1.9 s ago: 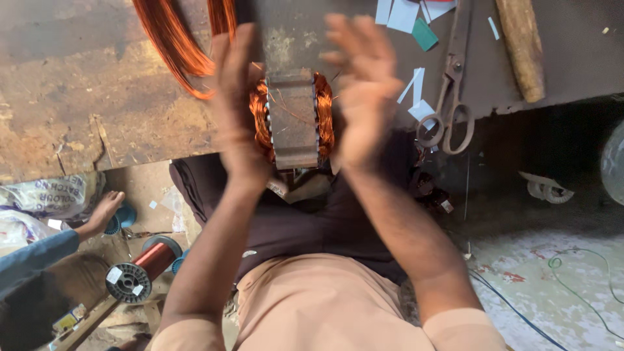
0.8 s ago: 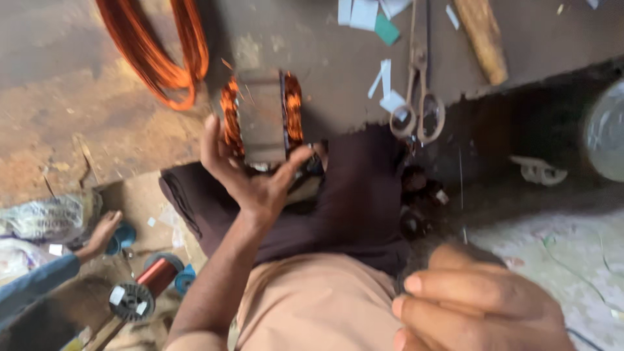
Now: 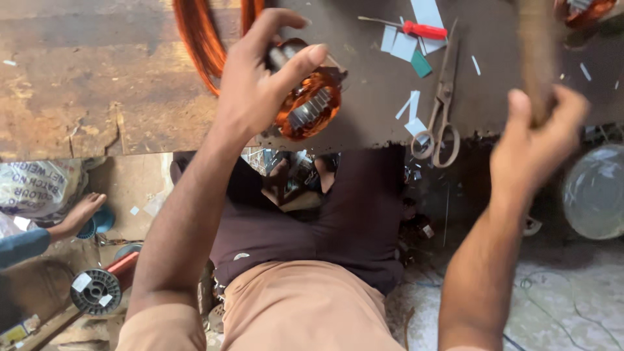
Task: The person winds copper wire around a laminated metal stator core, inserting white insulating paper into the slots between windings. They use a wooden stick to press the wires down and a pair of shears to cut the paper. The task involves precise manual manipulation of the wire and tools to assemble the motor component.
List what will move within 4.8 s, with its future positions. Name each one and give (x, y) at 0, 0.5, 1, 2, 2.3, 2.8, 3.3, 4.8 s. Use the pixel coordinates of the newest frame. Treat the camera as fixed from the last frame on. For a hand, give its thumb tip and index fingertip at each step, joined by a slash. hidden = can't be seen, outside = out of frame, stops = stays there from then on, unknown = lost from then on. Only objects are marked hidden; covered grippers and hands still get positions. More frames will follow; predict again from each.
copper-wound metal stator core: (304, 93) (316, 87) (314, 90) (314, 81) (315, 84) (313, 85) (310, 106) (316, 92)
flat wooden stick: (537, 60) (308, 214) (290, 186) (508, 308) (444, 215) (356, 160) (384, 185) (376, 177)
left hand: (323, 55)/(302, 24) (348, 56)/(340, 43) (347, 67)/(341, 51) (343, 54)/(342, 33) (340, 57)/(341, 36) (346, 66)/(339, 23) (327, 44)/(318, 41) (354, 30)/(345, 21)
right hand: (516, 106)/(548, 96) (322, 185)/(336, 180) (313, 175)/(327, 173) (391, 257)/(394, 229) (360, 233)/(359, 207) (367, 201)/(378, 184) (374, 225)/(380, 200) (377, 216)/(384, 197)

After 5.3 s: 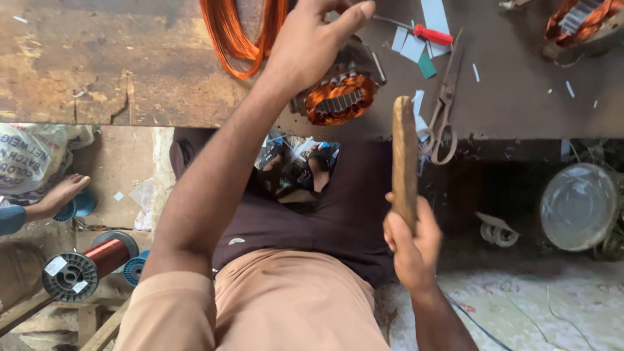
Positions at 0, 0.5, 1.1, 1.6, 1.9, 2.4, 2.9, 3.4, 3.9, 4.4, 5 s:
copper-wound metal stator core: (339, 82) (348, 74) (349, 78) (342, 104) (327, 87) (335, 72) (337, 73) (336, 75) (327, 87) (329, 73) (340, 74)
flat wooden stick: (405, 166) (520, 290) (448, 193) (427, 179) (397, 165) (505, 221) (340, 157) (399, 160) (406, 163) (419, 166) (401, 162)
left hand: (363, 9)/(354, 16) outside/(380, 6) (394, 4)/(379, 6) (334, 45)/(345, 48) (369, 25)/(354, 33) outside outside (384, 20)/(361, 12) (369, 24)/(351, 23) (376, 14)/(367, 28) (372, 15)/outside
right hand: (398, 218)/(399, 200) (418, 246)/(426, 217) (388, 220)/(397, 200) (408, 228)/(410, 201) (401, 225)/(394, 207) (407, 246)/(403, 220) (360, 205)/(358, 195) (388, 208)/(389, 198) (400, 212)/(398, 193) (399, 214)/(398, 191) (393, 209)/(393, 190)

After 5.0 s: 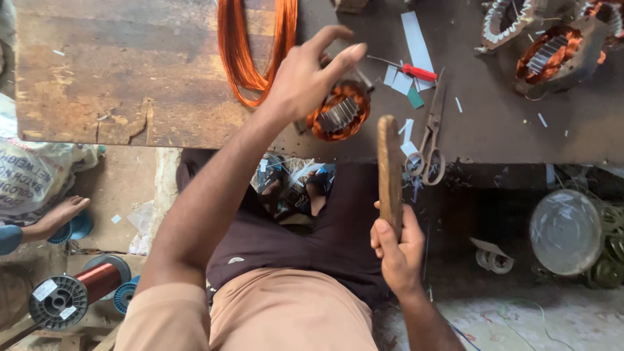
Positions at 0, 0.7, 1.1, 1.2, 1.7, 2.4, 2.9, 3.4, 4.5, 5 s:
copper-wound metal stator core: (333, 102) (353, 103) (354, 106) (350, 110) (334, 96) (346, 88) (340, 93) hidden (347, 101) (338, 103)
flat wooden stick: (390, 179) (359, 178) (385, 181) (441, 212) (418, 182) (480, 288) (387, 173) (373, 172) (363, 176) (459, 223)
left hand: (358, 54)/(347, 34) (388, 54)/(386, 33) (392, 60)/(388, 38) (392, 62)/(385, 37) (314, 56)/(311, 48) (403, 21)/(391, 16) (390, 14)/(382, 15) unknown
right hand: (384, 223)/(383, 206) (371, 222)/(370, 213) (378, 230)/(379, 218) (389, 221)/(401, 205) (405, 227)/(403, 213) (395, 250)/(395, 238) (367, 227)/(362, 216) (371, 210)/(385, 196) (379, 223)/(383, 212) (380, 241)/(379, 225)

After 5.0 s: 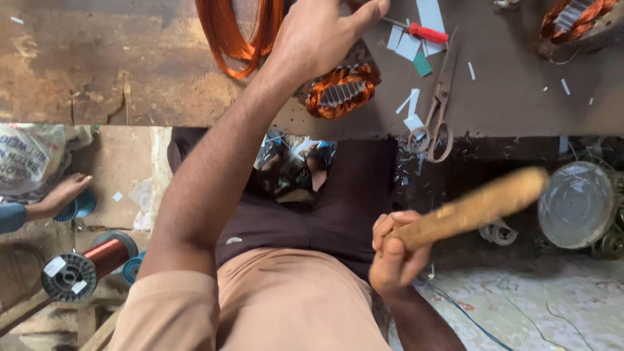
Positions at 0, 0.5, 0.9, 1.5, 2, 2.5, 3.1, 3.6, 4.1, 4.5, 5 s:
copper-wound metal stator core: (339, 80) (342, 84) (343, 105) (353, 90) (348, 96) (351, 97) (344, 100) (345, 76) (344, 73) (339, 84) (338, 87)
flat wooden stick: (466, 212) (369, 163) (413, 172) (378, 170) (425, 195) (403, 180) (455, 161) (493, 83) (476, 64) stops
left hand: (380, 15)/(363, 9) (387, 22)/(364, 15) (359, 50)/(355, 49) (393, 13)/(368, 18) (390, 13)/(368, 16) (394, 13)/(368, 19) (367, 48)/(352, 37) (327, 21)/(326, 10) (334, 122)/(333, 95) (329, 127)/(329, 108) (325, 133)/(327, 104)
right hand: (382, 228)/(382, 212) (371, 206)/(378, 198) (401, 220)/(400, 200) (382, 219)/(385, 204) (382, 234)/(384, 216) (396, 221)/(406, 203) (435, 202)/(442, 188) (481, 113)/(506, 102) (349, 121)/(355, 85) (339, 128)/(344, 107) (329, 129)/(341, 109)

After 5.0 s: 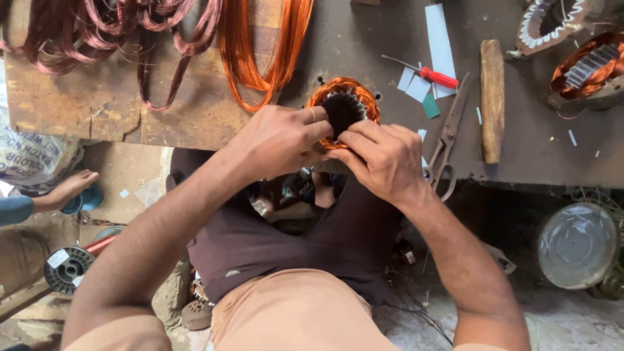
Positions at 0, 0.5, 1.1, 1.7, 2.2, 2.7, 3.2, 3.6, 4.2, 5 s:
left hand: (325, 158)/(330, 129) (329, 157)/(323, 136) (308, 140)/(319, 127) (317, 150)/(321, 131) (318, 157)/(321, 132) (315, 155)/(320, 129) (312, 160)/(325, 131) (316, 157)/(321, 141) (311, 165)/(319, 137) (319, 159)/(323, 136)
right hand: (330, 155)/(344, 136) (343, 155)/(342, 134) (341, 157)/(338, 127) (331, 152)/(337, 134) (334, 153)/(341, 143) (328, 160)/(339, 135) (353, 152)/(343, 133) (332, 170)/(340, 143) (320, 165)/(338, 143) (332, 175)/(337, 141)

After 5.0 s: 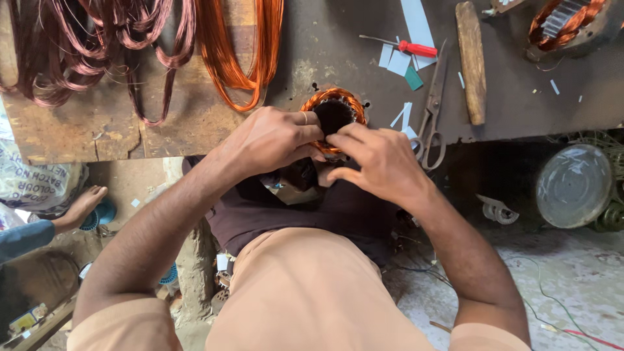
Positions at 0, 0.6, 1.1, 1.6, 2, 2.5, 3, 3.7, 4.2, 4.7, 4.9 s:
copper-wound metal stator core: (333, 122) (334, 128) (335, 132) (335, 135) (337, 135) (335, 133) (329, 136) (331, 136) (327, 134) stops
left hand: (319, 159)/(321, 137) (319, 168)/(320, 144) (314, 169)/(321, 144) (312, 169)/(314, 151) (309, 160)/(325, 150) (304, 141)/(324, 143) (313, 117)/(308, 110) (319, 125)/(324, 105) (293, 119)/(301, 95) (276, 138)/(282, 115) (292, 155)/(291, 122)
right hand: (333, 171)/(334, 140) (329, 172)/(336, 145) (321, 175)/(337, 152) (326, 173)/(335, 153) (341, 168)/(339, 154) (357, 160)/(351, 146) (348, 123)/(359, 125) (348, 123)/(356, 110) (365, 145)/(359, 122) (374, 155)/(370, 136) (356, 168)/(355, 147)

